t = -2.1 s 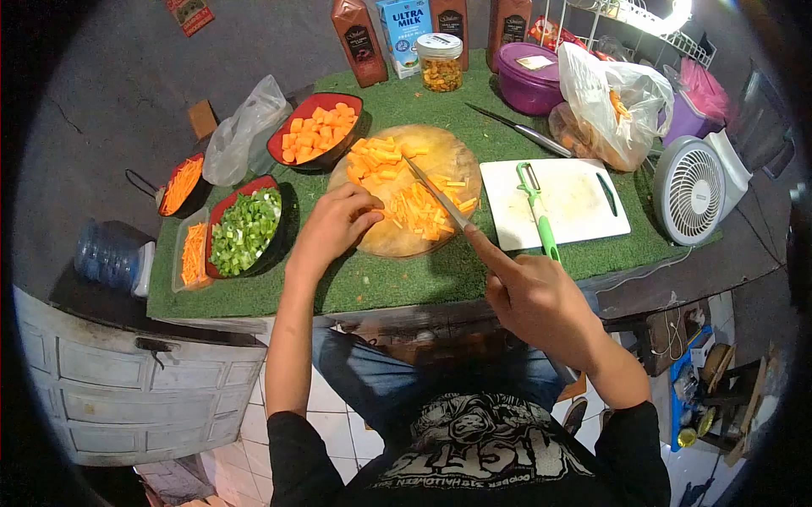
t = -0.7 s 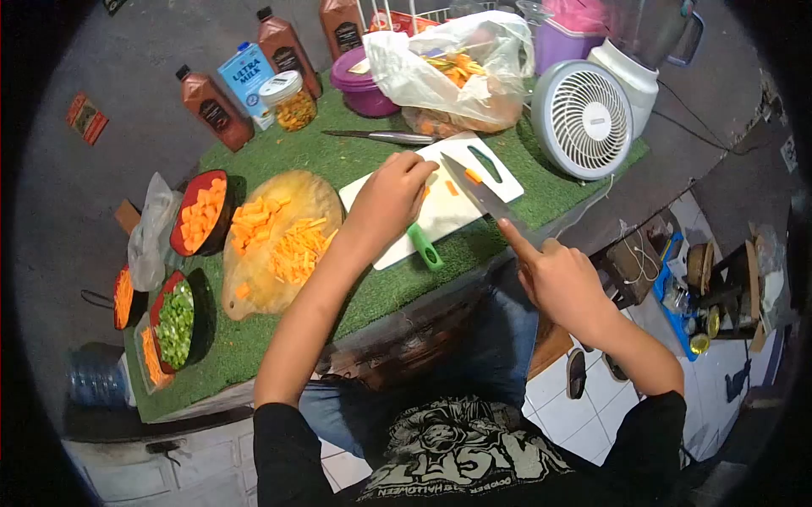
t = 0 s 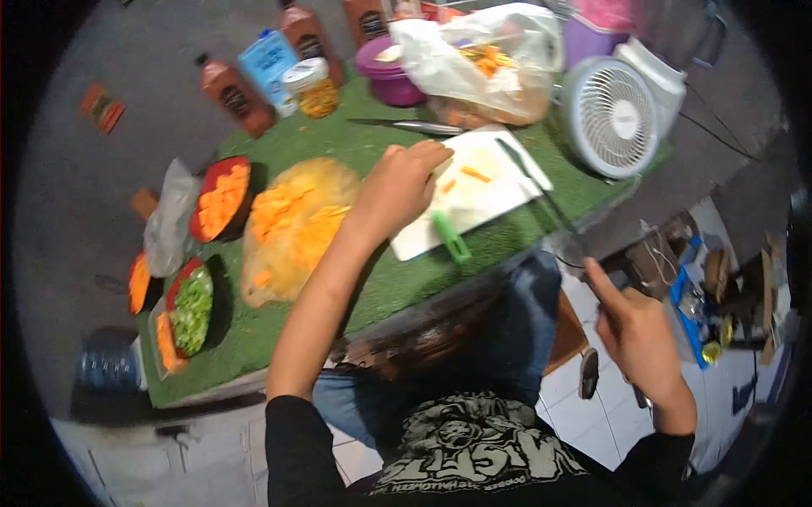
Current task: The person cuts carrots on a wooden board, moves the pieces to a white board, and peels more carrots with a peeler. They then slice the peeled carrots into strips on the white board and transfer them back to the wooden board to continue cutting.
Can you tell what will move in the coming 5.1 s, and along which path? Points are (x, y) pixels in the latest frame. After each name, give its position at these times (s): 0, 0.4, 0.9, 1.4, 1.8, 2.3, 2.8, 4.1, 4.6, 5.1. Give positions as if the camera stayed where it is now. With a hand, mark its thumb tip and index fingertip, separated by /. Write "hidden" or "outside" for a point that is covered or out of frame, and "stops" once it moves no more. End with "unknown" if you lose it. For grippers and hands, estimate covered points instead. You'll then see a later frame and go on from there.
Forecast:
large steel kitchen knife: (581, 247) (534, 258) (542, 256) (550, 261) (558, 260) (603, 282) (587, 278) (539, 270) (530, 272) (539, 269)
handful of carrot pieces: (277, 207) (286, 199) (291, 198) (293, 196) (276, 171) (475, 168) (461, 173) stops
left hand: (431, 173)/(448, 153) (289, 208)/(276, 179) (296, 200)/(285, 188) (296, 190)/(284, 199) (286, 161)/(279, 174) (490, 164)/(472, 164) (454, 160)/(446, 141) (281, 215)/(273, 200) (283, 213)/(271, 216) (285, 203)/(273, 214)
right hand: (602, 318)/(592, 260) (563, 321)/(548, 264) (568, 319)/(556, 263) (574, 321)/(561, 264) (577, 321)/(570, 265) (608, 334)/(612, 284) (597, 326)/(594, 279) (560, 325)/(550, 272) (548, 321)/(540, 271) (555, 319)/(551, 267)

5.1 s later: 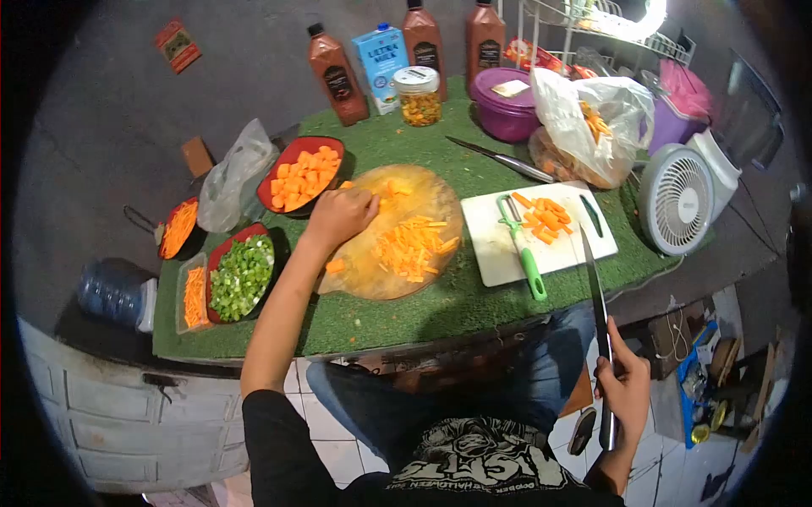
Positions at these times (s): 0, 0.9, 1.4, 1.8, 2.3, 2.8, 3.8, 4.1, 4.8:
large steel kitchen knife: (600, 319) (633, 338) (627, 332) (612, 318) (612, 314) (603, 322) stops
handful of carrot pieces: (368, 200) (565, 222) (540, 220) stops
left hand: (378, 200)/(361, 207) (574, 218)/(563, 215) (474, 153)/(475, 147) (354, 215)/(364, 187) (319, 218)/(313, 215) (335, 207)/(325, 209) (338, 213)/(340, 192) (366, 181)/(362, 170) (391, 221)/(381, 179)
right hand: (603, 364)/(609, 320) (626, 381)/(638, 341) (620, 378)/(631, 337) (607, 369)/(620, 327) (609, 367)/(620, 325) (600, 370)/(611, 326) stops

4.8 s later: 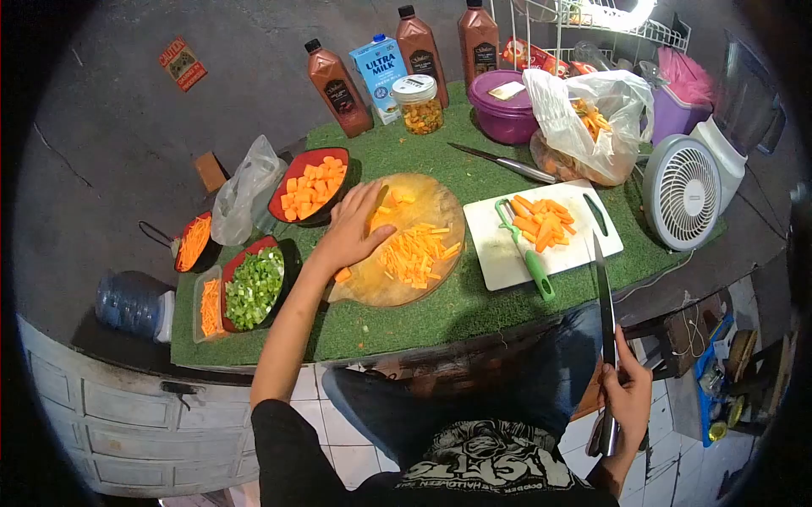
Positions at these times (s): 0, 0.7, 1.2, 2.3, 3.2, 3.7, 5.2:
large steel kitchen knife: (606, 323) (603, 324) (608, 326) (605, 325) (629, 342) (623, 330) (612, 327)
small bunch of carrot scraps: (386, 203) (379, 210) (377, 216) (371, 214) (558, 215) (546, 221) (546, 221)
left hand: (394, 230)/(384, 189) (390, 211)/(382, 205) (387, 214)/(379, 207) (368, 208)/(364, 209) (567, 209)/(553, 204) (474, 170)/(469, 167) (387, 221)/(382, 218)
right hand: (606, 373)/(617, 330) (603, 369)/(612, 330) (606, 373)/(616, 332) (603, 370)/(614, 329) (622, 383)/(635, 347) (617, 375)/(631, 337) (606, 377)/(620, 332)

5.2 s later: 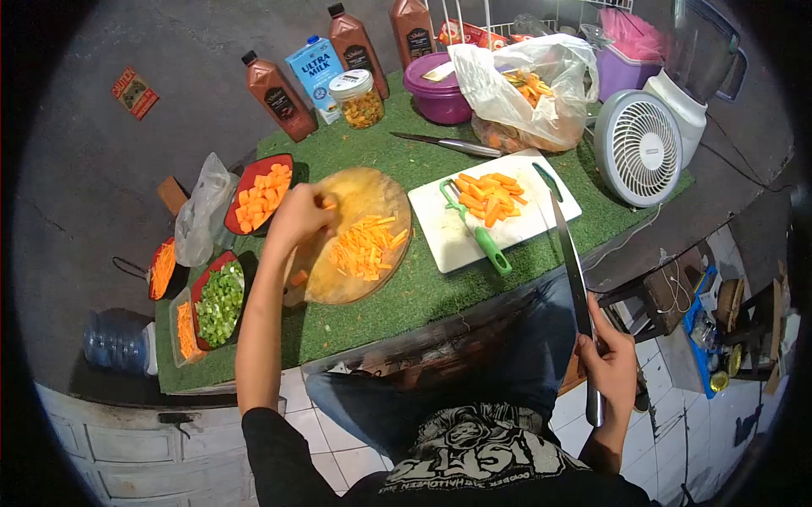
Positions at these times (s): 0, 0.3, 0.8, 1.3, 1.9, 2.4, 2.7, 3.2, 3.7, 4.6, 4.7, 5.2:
large steel kitchen knife: (579, 294) (597, 301) (579, 288) (475, 305) (334, 298) (324, 298) (322, 296) (326, 302) (316, 300) (378, 291) (418, 275) (533, 246)
left hand: (333, 218)/(328, 216) (482, 199)/(481, 186) (362, 200)/(360, 186) (305, 284)/(299, 268) (307, 287)/(298, 272) (306, 286)/(297, 276) (304, 285)/(297, 277) (304, 285)/(297, 279) (304, 286)/(298, 279) (302, 283)/(300, 274) (307, 269)/(304, 262) (495, 196)/(499, 184)
right hand: (581, 346)/(589, 298) (598, 350)/(607, 303) (584, 350)/(590, 300) (507, 353)/(487, 296) (365, 340)/(337, 278) (351, 336)/(326, 277) (349, 343)/(325, 283) (345, 335)/(322, 284) (341, 334)/(317, 280) (404, 336)/(364, 287) (440, 325)/(409, 279) (536, 285)/(521, 248)

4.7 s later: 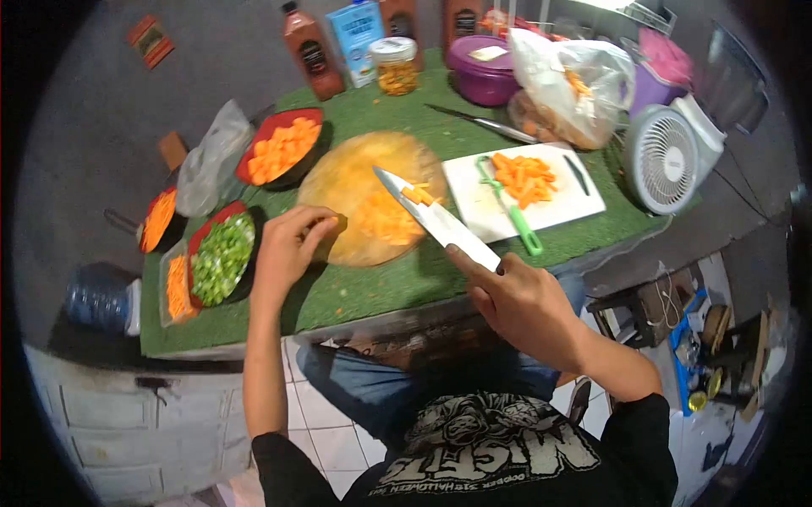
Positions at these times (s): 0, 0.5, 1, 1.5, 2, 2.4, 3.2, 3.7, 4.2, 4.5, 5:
large steel kitchen knife: (464, 241) (570, 229) (578, 229) (582, 239) (533, 222) (537, 233) (356, 262) (341, 259) (401, 291) (431, 287) (433, 295)
carrot chunk: hidden hidden hidden hidden (279, 139) (285, 125) (315, 226) stops
left hand: (333, 225)/(329, 218) (537, 177)/(540, 167) (532, 170)/(539, 153) (321, 91)/(326, 79) (281, 144)/(276, 136) (285, 131)/(282, 121) (310, 236)/(306, 228) (312, 234)/(307, 227) (328, 237)/(311, 208) (332, 230)/(320, 214) (326, 237)/(320, 214)
right hand: (478, 296)/(457, 243) (569, 268)/(560, 229) (584, 275)/(574, 233) (607, 295)/(595, 246) (558, 270)/(546, 222) (560, 276)/(547, 228) (389, 311)/(361, 247) (364, 296)/(339, 238) (441, 336)/(405, 274) (466, 334)/(441, 267) (466, 331)/(431, 269)

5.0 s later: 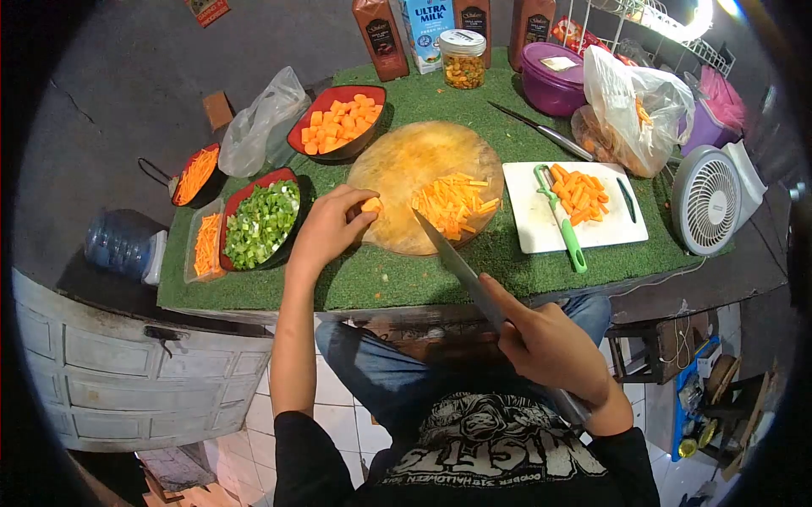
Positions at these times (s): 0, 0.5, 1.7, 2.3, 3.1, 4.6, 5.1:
large steel kitchen knife: (482, 297) (486, 294) (492, 299) (420, 237) (404, 236) (506, 223) (608, 246)
carrot chunk: (372, 205) (374, 207) (378, 180) (383, 202) (381, 201) (479, 173) (582, 170)
left hand: (377, 219)/(373, 195) (377, 225)/(376, 192) (383, 194)/(377, 171) (378, 207)/(371, 198) (378, 207)/(372, 202) (475, 177)/(469, 158) (570, 168)/(585, 160)
right hand: (507, 337)/(486, 270) (511, 338)/(498, 270) (517, 348)/(505, 276) (437, 294)/(429, 223) (425, 299)/(414, 228) (516, 298)/(516, 228) (598, 285)/(604, 225)

